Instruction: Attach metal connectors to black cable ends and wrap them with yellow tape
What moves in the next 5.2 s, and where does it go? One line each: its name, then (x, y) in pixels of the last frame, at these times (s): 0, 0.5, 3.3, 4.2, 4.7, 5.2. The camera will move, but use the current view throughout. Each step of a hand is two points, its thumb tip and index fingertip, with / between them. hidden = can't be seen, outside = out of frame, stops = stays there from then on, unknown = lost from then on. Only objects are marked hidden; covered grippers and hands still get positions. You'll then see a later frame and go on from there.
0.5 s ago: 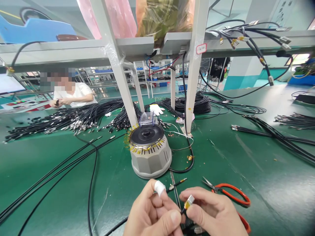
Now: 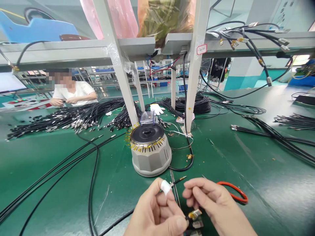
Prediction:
black cable with metal connector: (190, 216) (192, 211) (195, 230) hidden hidden hidden
black cable with metal connector: (177, 182) (177, 182) (177, 182) (188, 199) (192, 212) (183, 209)
small piece of yellow tape: (182, 179) (182, 179) (182, 179) (193, 198) (190, 202) (187, 207)
left hand: (189, 218)/(172, 204) (167, 207)/(170, 202) outside/(195, 210) (185, 200)/(186, 190) (198, 216)/(185, 195) (187, 207)/(181, 195)
right hand: (191, 189)/(185, 192) (195, 200)/(191, 197) unknown

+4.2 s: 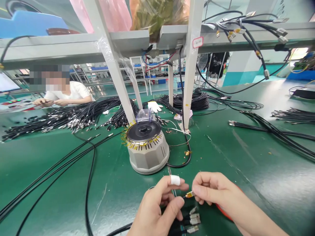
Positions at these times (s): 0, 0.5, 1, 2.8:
black cable with metal connector: (185, 197) (188, 210) (179, 207) (183, 210)
small piece of yellow tape: (190, 195) (187, 200) (183, 205) (188, 207)
left hand: (182, 197)/(183, 187) (194, 213)/(182, 192) (183, 204)/(178, 192) (183, 201)/(182, 194)

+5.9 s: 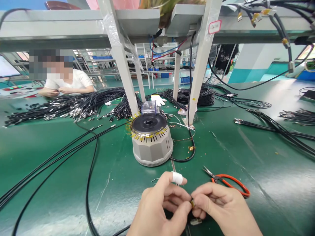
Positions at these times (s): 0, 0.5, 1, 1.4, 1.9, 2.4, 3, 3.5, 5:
black cable with metal connector: (190, 202) (190, 207) (189, 213) (184, 205) (183, 203) (166, 175) (173, 181) (173, 183) (169, 181)
small piece of yellow tape: (192, 204) (192, 208) (191, 212) (189, 201) (187, 200) (197, 180) (191, 147) hidden hidden

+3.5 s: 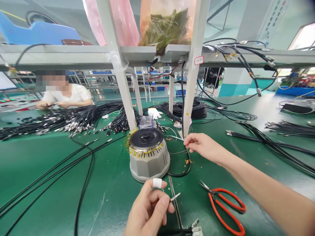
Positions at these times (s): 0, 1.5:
right hand: (189, 146)/(186, 146) (160, 136)/(162, 151)

